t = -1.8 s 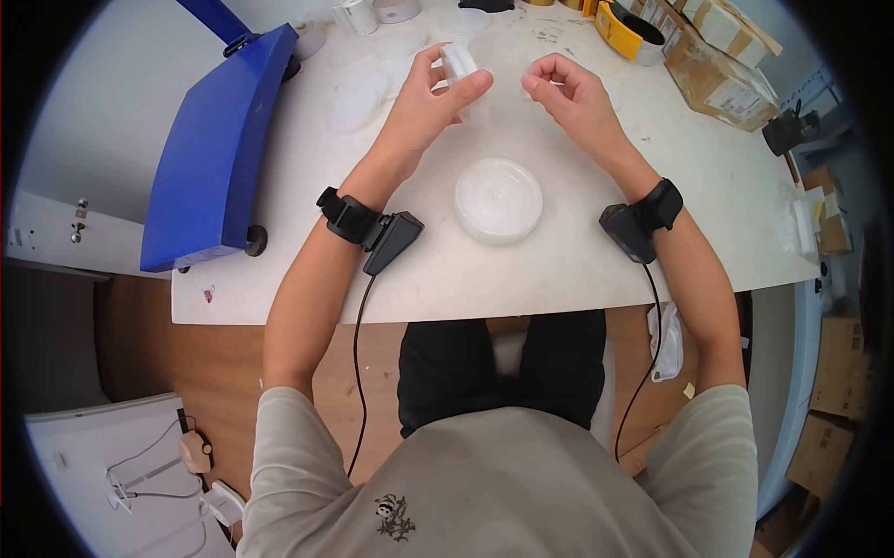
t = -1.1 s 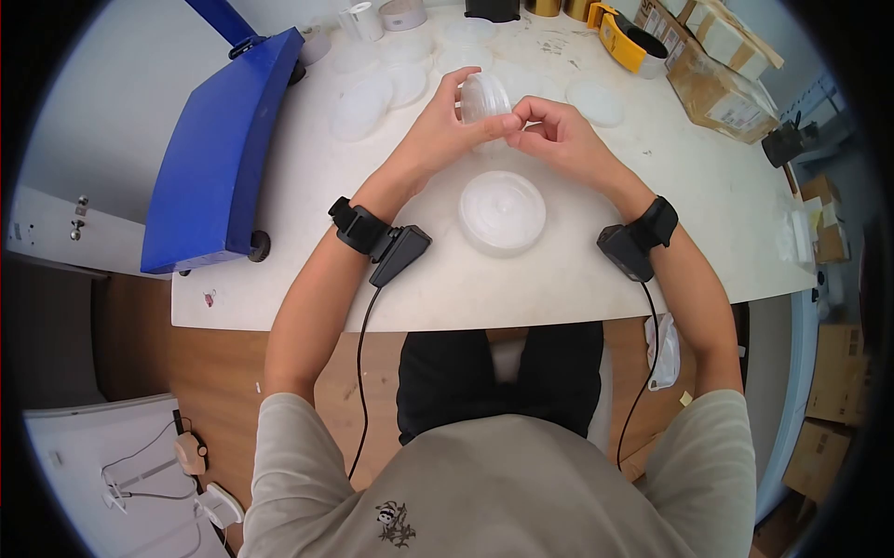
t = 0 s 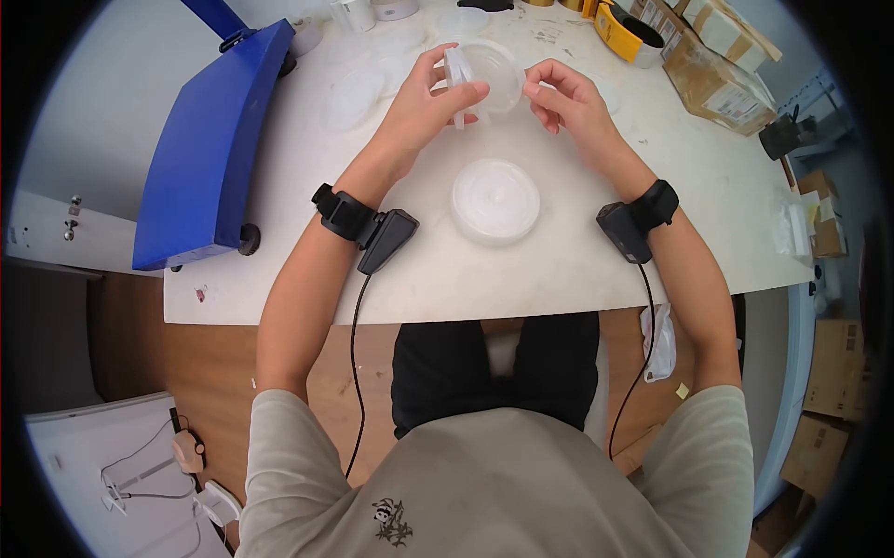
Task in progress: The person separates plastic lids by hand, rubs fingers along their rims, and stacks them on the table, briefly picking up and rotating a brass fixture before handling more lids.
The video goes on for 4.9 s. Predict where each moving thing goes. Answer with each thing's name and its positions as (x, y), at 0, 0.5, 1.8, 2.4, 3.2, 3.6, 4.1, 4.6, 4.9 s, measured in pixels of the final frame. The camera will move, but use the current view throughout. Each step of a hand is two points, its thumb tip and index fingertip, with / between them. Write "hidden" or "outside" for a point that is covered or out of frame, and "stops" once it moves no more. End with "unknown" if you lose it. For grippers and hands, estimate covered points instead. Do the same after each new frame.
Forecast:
small stack of clear plastic lids: (457, 84) (405, 60) hidden hidden hidden hidden hidden hidden hidden
thick stack of clear plastic lids: (494, 201) (494, 201) (492, 199) (499, 157) (509, 97) (517, 91) (517, 90) (516, 91) (528, 87)
clear plastic lid: (489, 78) (534, 53) hidden hidden hidden hidden hidden hidden hidden
left hand: (490, 93)/(455, 56) (440, 61)/(388, 47) (440, 70)/(379, 37) (458, 71)/(412, 33) (502, 107)/(501, 59) (497, 103)/(492, 84) (493, 105)/(495, 109) (495, 103)/(498, 114) (488, 98)/(500, 106)
right hand: (524, 90)/(525, 94) (568, 57)/(559, 59) (501, 233)/(453, 164) (485, 151)/(500, 57) (490, 137)/(512, 53) (493, 125)/(527, 48) (492, 119)/(526, 50) (498, 117)/(524, 47) (507, 109)/(525, 44)

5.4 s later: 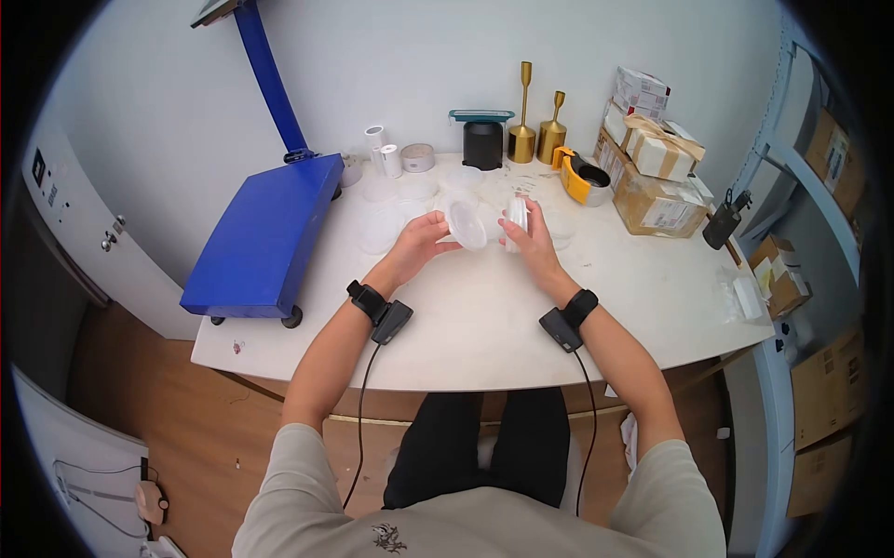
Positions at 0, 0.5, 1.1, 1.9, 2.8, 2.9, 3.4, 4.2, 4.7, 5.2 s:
thick stack of clear plastic lids: (517, 223) (495, 234) (499, 232) (494, 237) (498, 239) (499, 239) (507, 232) (496, 239) stops
clear plastic lid: hidden hidden (477, 236) (444, 237) hidden hidden hidden hidden hidden hidden
left hand: (449, 223)/(460, 223) (478, 246)/(481, 250) (462, 233)/(469, 234) (433, 212)/(431, 208) (484, 248)/(481, 249) (484, 250)/(479, 250) (451, 223)/(457, 224) (480, 250)/(480, 254) stops
right hand: (508, 221)/(518, 196) (480, 259)/(497, 206) (482, 256)/(499, 205) (477, 267)/(497, 208) (476, 272)/(500, 207) (477, 272)/(500, 207) (480, 263)/(509, 201) (475, 276)/(496, 208) stops

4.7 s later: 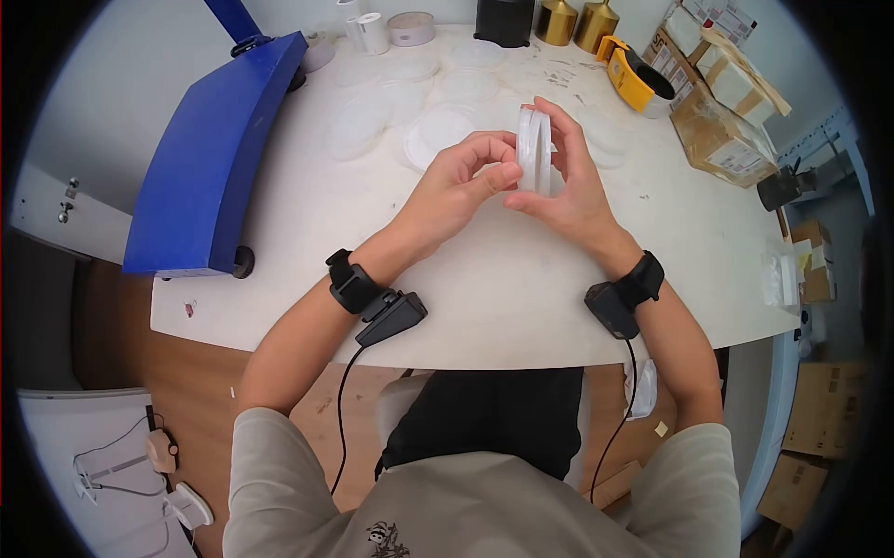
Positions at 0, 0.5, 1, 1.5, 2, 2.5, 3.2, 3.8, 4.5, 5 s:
thick stack of clear plastic lids: (534, 151) (535, 153) (554, 140) (534, 151) (528, 159) (546, 147) (531, 161) (578, 132) hidden hidden
clear plastic lid: hidden hidden hidden hidden (509, 157) (478, 147) (478, 165) (478, 181) stops
clear plastic lid: hidden hidden hidden hidden hidden hidden (518, 154) (462, 103) (422, 98) hidden
left hand: (517, 167)/(516, 175) (518, 164)/(517, 180) (478, 125)/(489, 136) (438, 113)/(433, 106) (500, 143)/(502, 160) (454, 117)/(458, 124) (514, 161)/(509, 162) (429, 101)/(431, 103) (387, 96)/(391, 94) (403, 111)/(373, 91)
right hand: (500, 206)/(536, 104) (505, 201)/(537, 104) (522, 173)/(551, 96) (503, 195)/(540, 101) (496, 213)/(528, 112) (501, 197)/(548, 101) (496, 215)/(529, 110) (522, 157)/(581, 89) (611, 112)/(641, 87) (578, 137)/(607, 102)

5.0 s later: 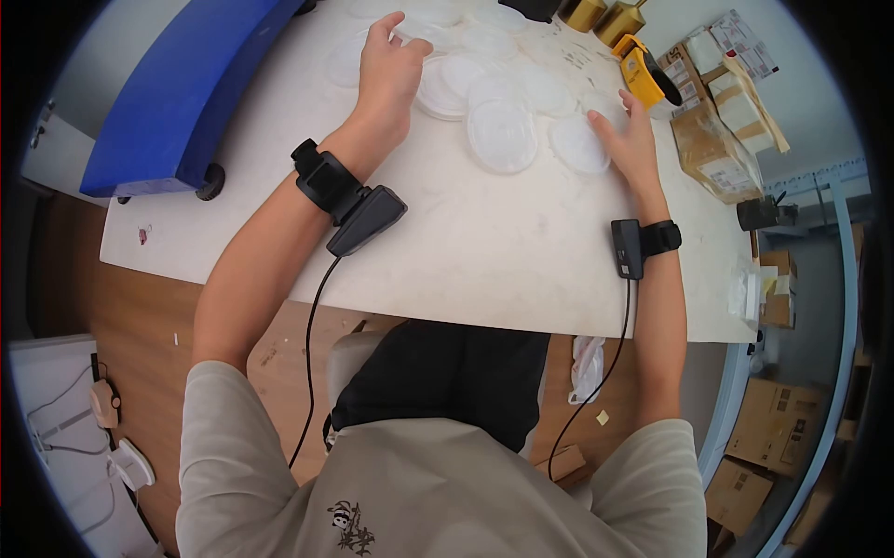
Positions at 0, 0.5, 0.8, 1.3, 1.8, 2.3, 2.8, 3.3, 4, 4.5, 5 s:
clear plastic lid: (501, 135) (501, 135) (501, 135) (501, 135) (543, 176) (589, 141) (649, 169) stops
clear plastic lid: hidden (627, 98) (609, 79) (544, 94) (471, 59) (465, 61) (466, 79) (466, 80) (466, 77) (481, 84) (484, 98)
clear plastic lid: hidden hidden hidden hidden hidden hidden hidden (528, 102) (528, 102) (534, 133) (538, 133)
clear plastic lid: hidden hidden hidden hidden (510, 118) (510, 118) (513, 115) (559, 113) (574, 106) (585, 101) (585, 101)
left hand: (431, 44)/(398, 22) (473, 55)/(456, 32) (498, 60)/(501, 56) (516, 86)/(506, 63) (460, 36)/(439, 20) (447, 35)/(430, 21) (449, 49)/(442, 37) (439, 54)/(441, 46) (455, 58)/(453, 42) (472, 68)/(479, 57) (485, 68)/(484, 65)
right hand: (588, 115)/(621, 91) (617, 97)/(648, 86) (612, 95)/(630, 75) (538, 137)/(571, 82) (521, 166)/(527, 102) (577, 126)/(583, 99) (542, 144)/(532, 121) (572, 123)/(573, 110) (555, 132)/(556, 112) (553, 136)/(569, 133) (551, 134)/(557, 103)

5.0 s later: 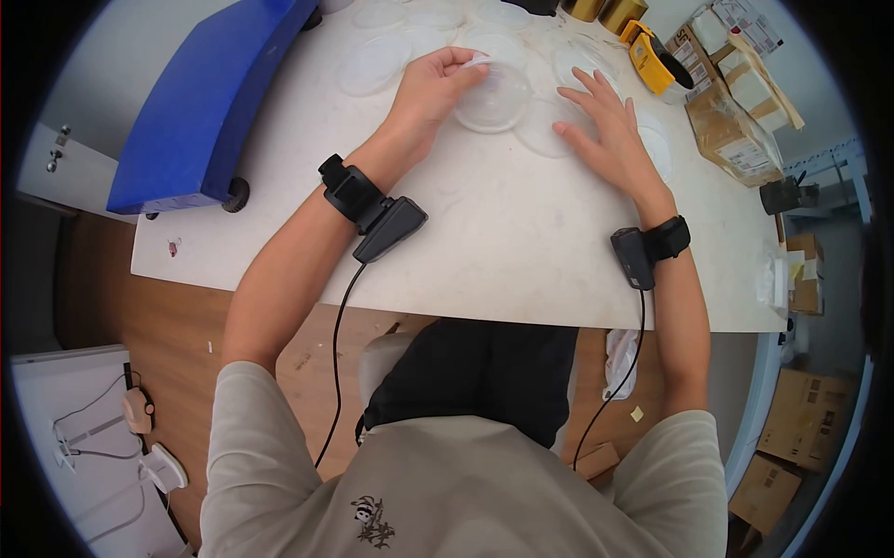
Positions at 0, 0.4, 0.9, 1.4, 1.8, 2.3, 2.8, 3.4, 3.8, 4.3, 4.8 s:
clear plastic lid: (492, 96) (483, 97) (475, 88) (495, 107) (515, 118) (518, 127) (519, 126) (519, 125) (518, 117) (521, 112) (526, 101)
clear plastic lid: (550, 127) (548, 127) (558, 130) (535, 115) (516, 119) (518, 128) (520, 127) (520, 126) (517, 119) (521, 113) hidden
left hand: (489, 67)/(488, 64) (478, 64)/(481, 64) (459, 55)/(470, 51) (476, 56)/(505, 65) (490, 54)/(523, 75) (490, 59)/(522, 78) (521, 92)/(528, 83) (522, 95)/(528, 82) (517, 89)/(524, 75) (518, 88)/(525, 71) (506, 74)/(516, 80)
right hand: (563, 127)/(567, 95) (543, 148)/(552, 106) (565, 112)/(575, 81) (566, 112)/(565, 97) (554, 117)/(554, 104) (556, 116)/(553, 112) (556, 113)/(554, 110) (555, 114)/(556, 111) (548, 122)/(552, 133) (553, 117)/(556, 130) (589, 91)/(589, 90)

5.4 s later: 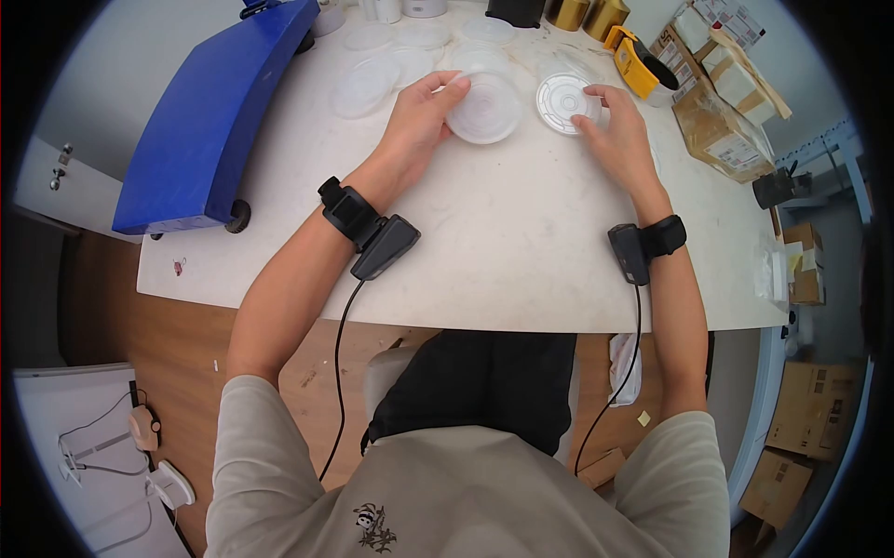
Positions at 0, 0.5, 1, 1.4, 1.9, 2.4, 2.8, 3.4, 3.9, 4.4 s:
clear plastic lid: (640, 162) (640, 162) (640, 162) (640, 162) (640, 162) (640, 162) (637, 163) (633, 163) (601, 181) (566, 168)
clear plastic lid: (483, 107) (475, 107) (500, 123) (509, 131) (512, 131) (508, 125) (493, 117) (485, 116) stops
clear plastic lid: (567, 103) (564, 113) (512, 132) (513, 138) (513, 137) (508, 128) hidden hidden hidden hidden
left hand: (469, 81)/(475, 85) (458, 77)/(467, 83) (483, 87)/(498, 89) (487, 91)/(508, 95) (506, 104)/(514, 100) (501, 96)/(507, 94) (484, 86)/(490, 89) (480, 90)/(480, 85) (488, 94)/(484, 86) (482, 91)/(477, 83)
right hand: (577, 117)/(591, 89) (587, 97)/(593, 84) (539, 125)/(538, 112) (542, 119)/(546, 113) (542, 119)/(547, 112) (537, 123)/(540, 122) (558, 113)/(562, 103) (647, 140)/(654, 140) (608, 143)/(608, 139) (588, 147)/(590, 146)

